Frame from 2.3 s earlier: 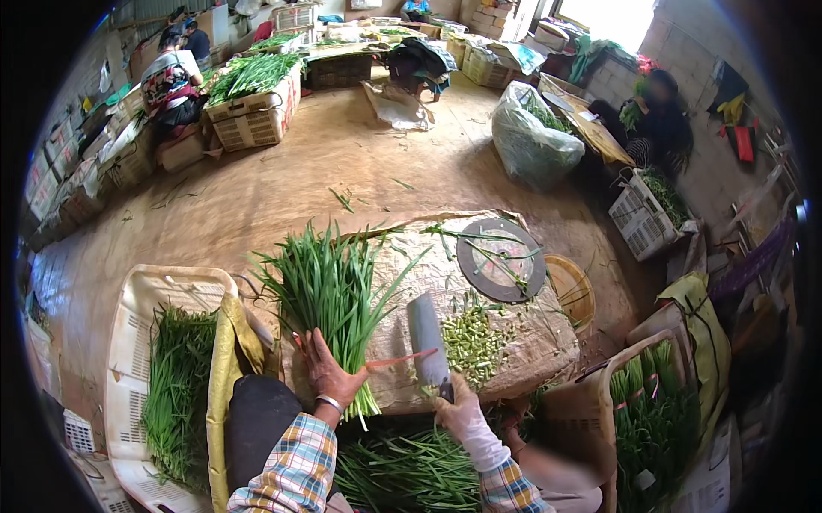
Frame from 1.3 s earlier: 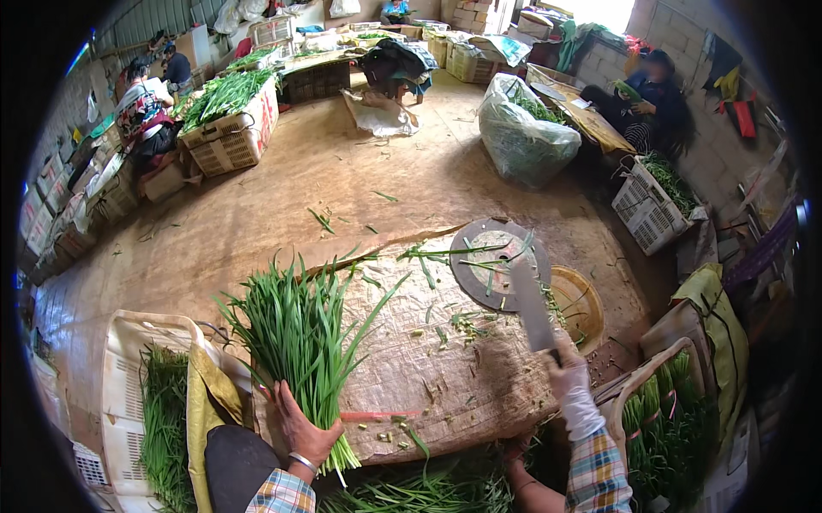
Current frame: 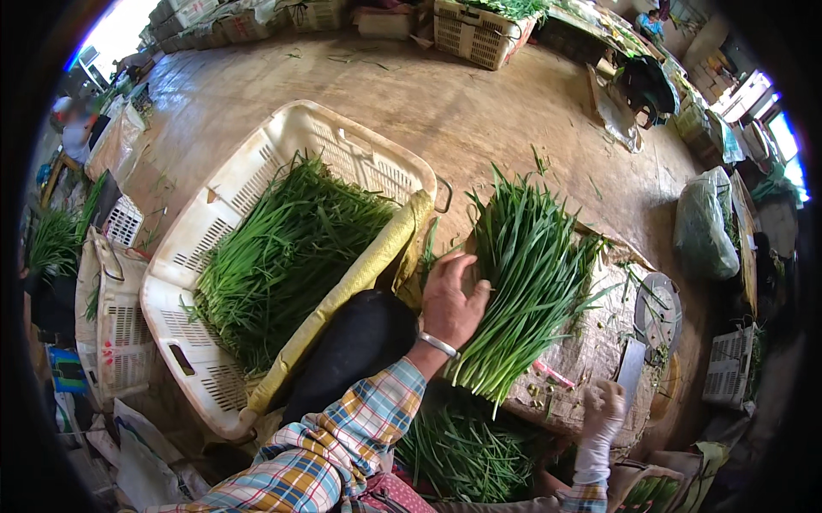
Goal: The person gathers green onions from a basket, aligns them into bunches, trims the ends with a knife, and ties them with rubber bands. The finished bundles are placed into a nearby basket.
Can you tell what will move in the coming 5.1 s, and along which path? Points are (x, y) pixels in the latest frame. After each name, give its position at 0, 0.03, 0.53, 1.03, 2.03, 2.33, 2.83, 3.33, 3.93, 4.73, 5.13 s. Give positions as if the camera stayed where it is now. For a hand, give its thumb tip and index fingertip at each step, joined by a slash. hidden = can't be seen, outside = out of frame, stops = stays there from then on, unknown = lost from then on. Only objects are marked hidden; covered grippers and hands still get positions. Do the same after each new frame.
bunch of green onions: (263, 244) (263, 244) (263, 244) (263, 244) (279, 243) (309, 244) (305, 247) (306, 245) (410, 232) (523, 337) (678, 388)
left hand: (487, 283)/(469, 257) (476, 285)/(463, 264) (460, 314)/(461, 314) (492, 328)/(490, 331) (192, 322)/(157, 306) (189, 323)/(156, 305) (187, 322)/(155, 305) (190, 323)/(158, 304) (187, 358)/(176, 332) (534, 447)/(550, 420) (613, 463)/(650, 421)
right hand: (593, 388)/(603, 380) (580, 387)/(593, 374) (544, 370)/(553, 369) (554, 345)/(565, 332) (236, 294)/(202, 268) (257, 294)/(237, 282) (250, 299)/(243, 291) (245, 285)/(234, 276) (439, 223)/(442, 186) outside/(622, 485) (618, 446)/(635, 423)

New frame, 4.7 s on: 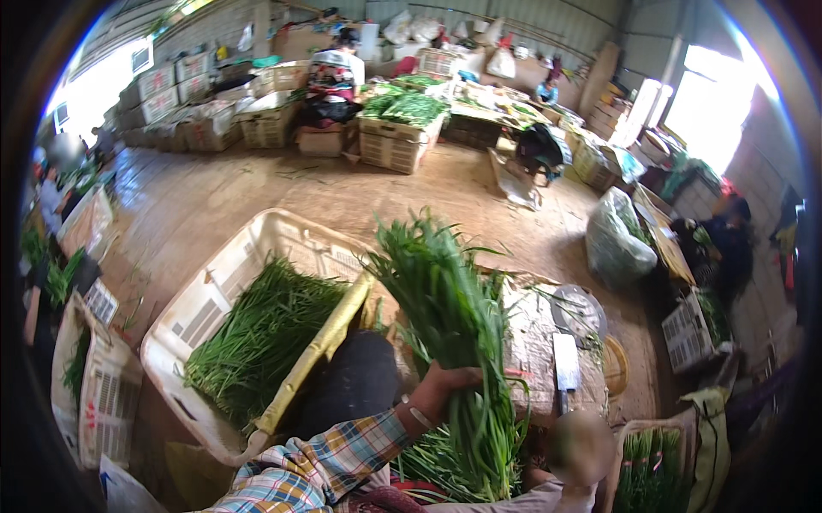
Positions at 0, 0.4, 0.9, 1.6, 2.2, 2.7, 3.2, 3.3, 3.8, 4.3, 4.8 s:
bunch of green onions: (456, 340) (609, 339) (584, 342) (404, 290) (351, 350) (341, 337) (323, 341) (322, 327) (343, 305) (326, 321) (316, 317)
left hand: (477, 375)/(483, 360) (563, 395)/(576, 354) (574, 370)/(574, 353) (466, 317)/(461, 288) (322, 308)/(335, 290) (314, 313)/(334, 288) (295, 286)/(309, 268) (301, 276)/(317, 265) (395, 262)/(399, 259) (362, 261)/(367, 262) (295, 278)/(305, 278)
right hand: (552, 442)/(577, 399) (558, 379)/(564, 361) (563, 374)/(576, 352) (463, 410)/(481, 380) (438, 478)/(432, 477) (441, 429)/(456, 387) (414, 466)/(409, 454) (434, 481)/(431, 472) (418, 433)/(434, 373) (388, 428)/(387, 436) (486, 464)/(534, 438)

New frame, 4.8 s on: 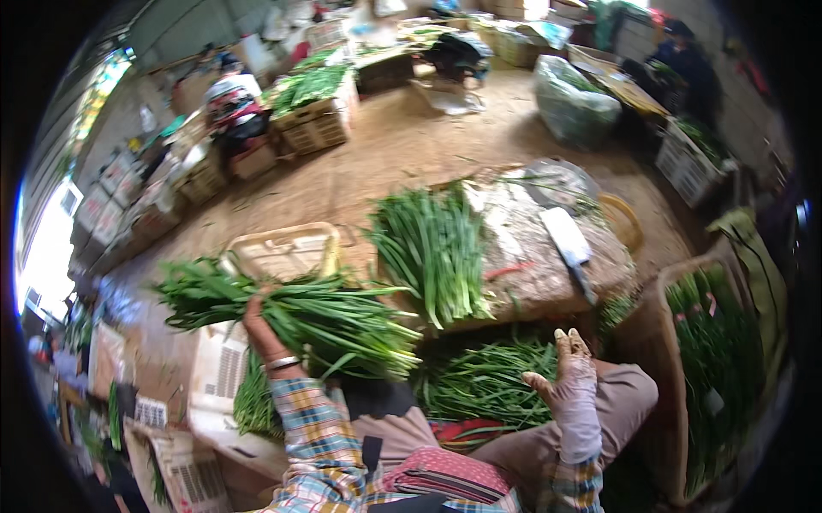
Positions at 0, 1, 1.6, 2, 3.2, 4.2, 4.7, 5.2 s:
bunch of green onions: (302, 314) (345, 313) (334, 315) (338, 318) (338, 286) (317, 278) (314, 296) (322, 320)
left hand: (258, 291)/(268, 285) (309, 286)/(314, 266) (313, 293)/(316, 276) (308, 290)/(311, 279) (326, 261)/(317, 259) (292, 244)/(304, 248) (259, 268)/(270, 263) (263, 301)/(268, 291)
right hand: (527, 379)/(563, 331) (456, 347)/(466, 321) (399, 384)/(408, 378) (499, 409)/(507, 402) (428, 377)/(437, 350) (357, 345)/(361, 344) (412, 370)/(413, 334) (385, 354)/(383, 334)

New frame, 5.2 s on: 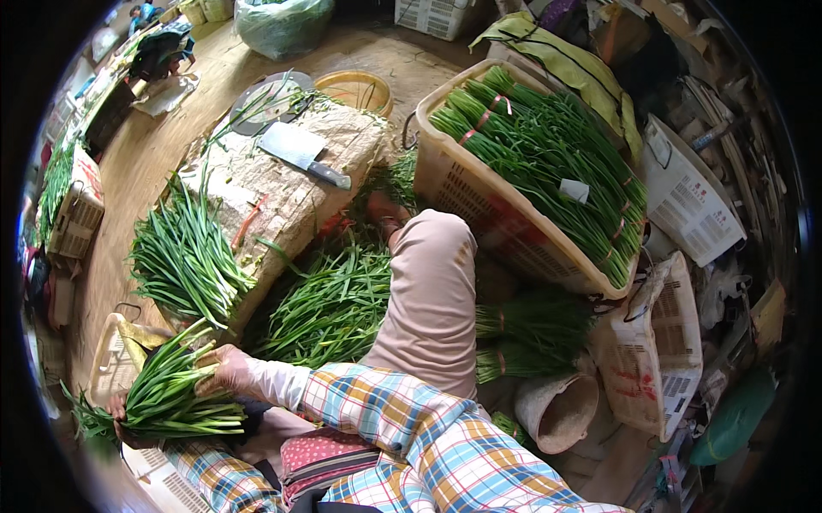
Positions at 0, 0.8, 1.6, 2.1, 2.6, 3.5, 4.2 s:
bunch of green onions: (161, 395) (164, 415) (170, 411) (167, 405) (157, 419) (155, 427) (169, 405)
left hand: (119, 423)/(116, 412) (137, 447)/(129, 438) (139, 415)/(135, 406) (141, 415)/(135, 407) (138, 431)/(131, 421) (130, 441)/(123, 426) (132, 415)/(127, 402)
right hand: (197, 391)/(188, 373) (256, 342)/(259, 333) (257, 375)/(277, 375) (224, 382)/(226, 373) (249, 360)/(234, 344) (229, 379)/(181, 303) (232, 381)/(227, 374)

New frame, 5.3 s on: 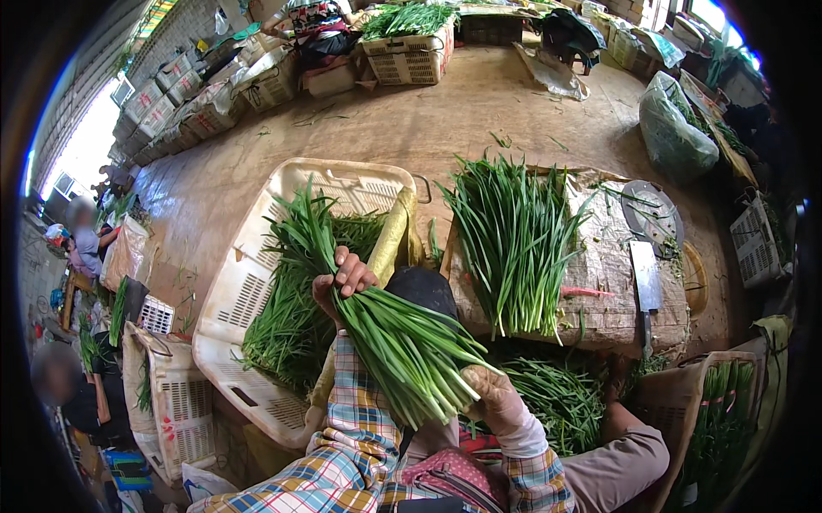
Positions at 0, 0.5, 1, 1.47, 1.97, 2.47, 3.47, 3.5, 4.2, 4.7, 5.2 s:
trimmed bunch of green onions: (511, 244) (511, 244) (511, 244) (511, 244) (511, 244) (516, 241) (523, 236) (523, 237) (526, 234) (513, 219) (513, 219)
bunch of green onions: (372, 318) (370, 316) (375, 303) (370, 299) (382, 271) (522, 235) (526, 237) (526, 238) (527, 235) (515, 219) (515, 219)
left hand: (325, 277)/(336, 263) (320, 281)/(330, 265) (339, 268)/(347, 256) (335, 262)/(340, 252) (372, 255)/(376, 237) (492, 270)/(457, 269) (540, 310)/(493, 288) (538, 310)/(491, 286) (538, 313)/(488, 274) (542, 306)/(484, 270) (468, 290)/(467, 280)
right hand: (469, 377)/(463, 391) (460, 383)/(454, 366) (485, 398)/(478, 389) (453, 370)/(502, 288) (434, 381)/(468, 324) (512, 319)/(556, 308) (570, 340)/(573, 337) (562, 350)/(566, 348) (504, 407)/(507, 396) (513, 411)/(502, 405) (577, 314)/(579, 297)

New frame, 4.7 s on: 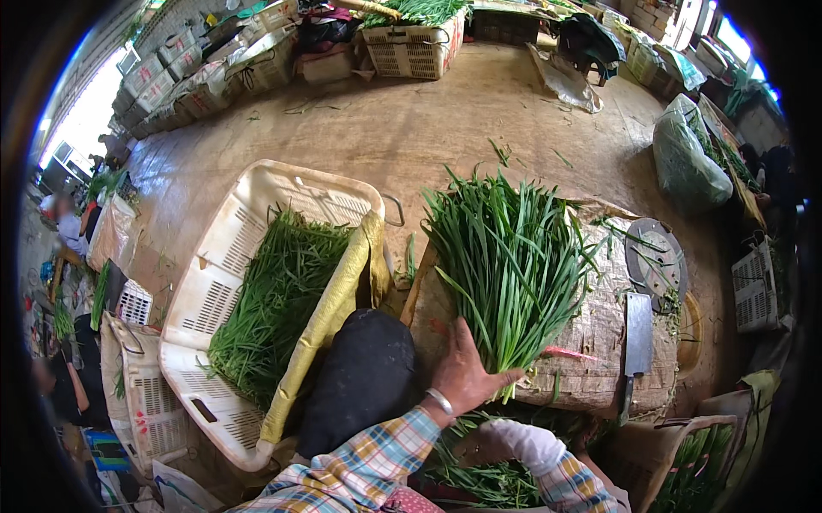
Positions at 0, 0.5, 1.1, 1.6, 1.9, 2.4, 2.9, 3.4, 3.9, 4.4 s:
bunch of green onions: hidden hidden (309, 348) (309, 348) (309, 348) (309, 348) (331, 367) (346, 373) (333, 364) (317, 355)
left hand: (513, 365)/(454, 314) (437, 328)/(437, 317) (455, 301)/(454, 299) (467, 307)/(461, 302) (403, 349)/(383, 323) (210, 395)/(179, 391) (219, 399)/(186, 388) (219, 408)/(186, 392) stops
right hand: (467, 464)/(458, 454) (555, 363)/(561, 345) (572, 343)/(582, 329) (563, 319)/(576, 298) (506, 289)/(510, 259) (302, 372)/(280, 342) (298, 419)/(275, 410) (309, 434)/(306, 431) (294, 431)/(291, 425) (281, 338)/(275, 328)

